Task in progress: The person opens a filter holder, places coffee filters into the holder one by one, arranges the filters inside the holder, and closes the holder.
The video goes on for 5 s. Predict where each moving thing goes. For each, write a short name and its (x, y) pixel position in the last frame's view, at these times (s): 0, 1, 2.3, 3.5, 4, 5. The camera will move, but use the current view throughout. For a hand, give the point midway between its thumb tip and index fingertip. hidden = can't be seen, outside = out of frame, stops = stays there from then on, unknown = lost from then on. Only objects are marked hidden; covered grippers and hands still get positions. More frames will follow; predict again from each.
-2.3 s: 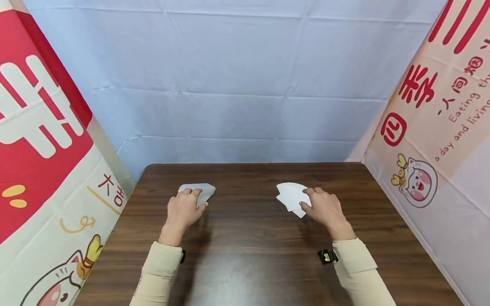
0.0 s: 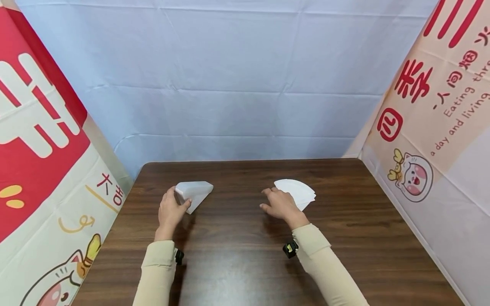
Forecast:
translucent plastic filter holder: (194, 194) (193, 194) (192, 186) (213, 188) (224, 193) (237, 201)
left hand: (189, 193) (192, 201) (191, 192) (210, 192) (220, 197) (232, 201)
right hand: (267, 198) (255, 204) (254, 198) (266, 196) (271, 197) (270, 201)

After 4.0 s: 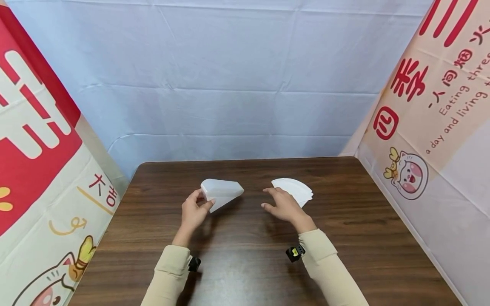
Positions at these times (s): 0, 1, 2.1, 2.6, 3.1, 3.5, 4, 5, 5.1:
translucent plastic filter holder: (221, 192) (235, 201) (244, 204) (246, 204) (246, 206) (246, 206) (245, 205) (249, 207) (249, 207)
left hand: (217, 196) (229, 201) (238, 202) stops
right hand: (268, 197) (267, 200) (263, 202) (259, 201) (258, 203) (258, 203) (259, 203) (268, 202) (268, 201)

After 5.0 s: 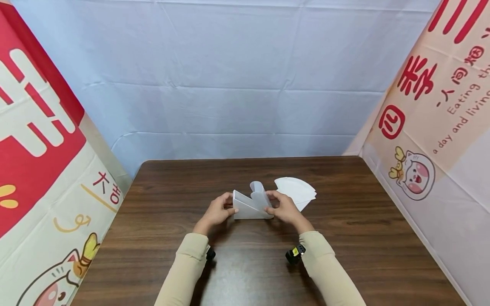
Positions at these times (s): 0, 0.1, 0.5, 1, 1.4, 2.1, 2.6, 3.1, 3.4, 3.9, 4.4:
right hand: (271, 201) (271, 201) (274, 202) (281, 205) (285, 207) (290, 207) (290, 208) (299, 213) (303, 212) (308, 207) (306, 198)

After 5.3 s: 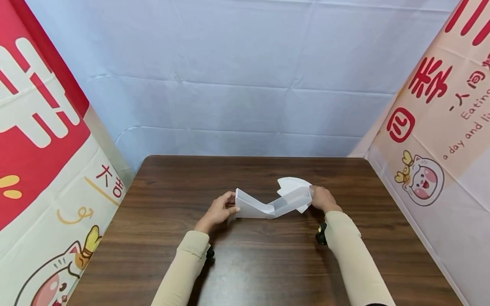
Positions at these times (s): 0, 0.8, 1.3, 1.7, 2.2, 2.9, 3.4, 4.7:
white paper coffee filter: (296, 184) (297, 185) (295, 185) (295, 185) (294, 185) (296, 185) (294, 183) (302, 176)
right hand: (313, 194) (315, 200) (322, 200) (318, 200) (318, 197) (318, 195) (317, 194) (325, 186)

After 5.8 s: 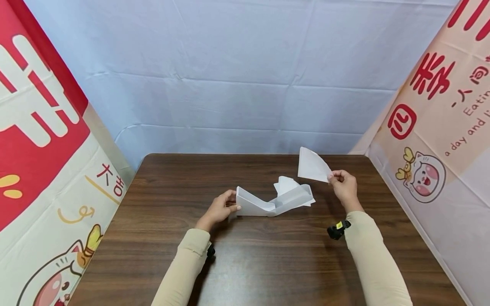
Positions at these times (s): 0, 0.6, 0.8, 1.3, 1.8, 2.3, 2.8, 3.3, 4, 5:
white paper coffee filter: (312, 167) (308, 168) (302, 171) (297, 169) (289, 169) (279, 173) (271, 182) (266, 181) (260, 186) (256, 197)
right hand: (335, 175) (329, 178) (327, 179) (321, 178) (314, 177) (305, 179) (298, 180) (295, 183) (289, 188) (282, 200)

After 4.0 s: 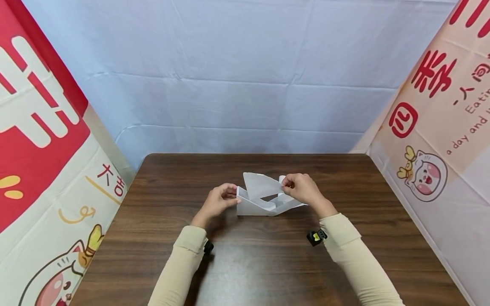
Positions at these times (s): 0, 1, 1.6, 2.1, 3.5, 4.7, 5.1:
white paper coffee filter: (260, 185) (256, 197) (253, 201) stops
right hand: (289, 188) (282, 199) (280, 207) (277, 207) (272, 205) (285, 189) (291, 185)

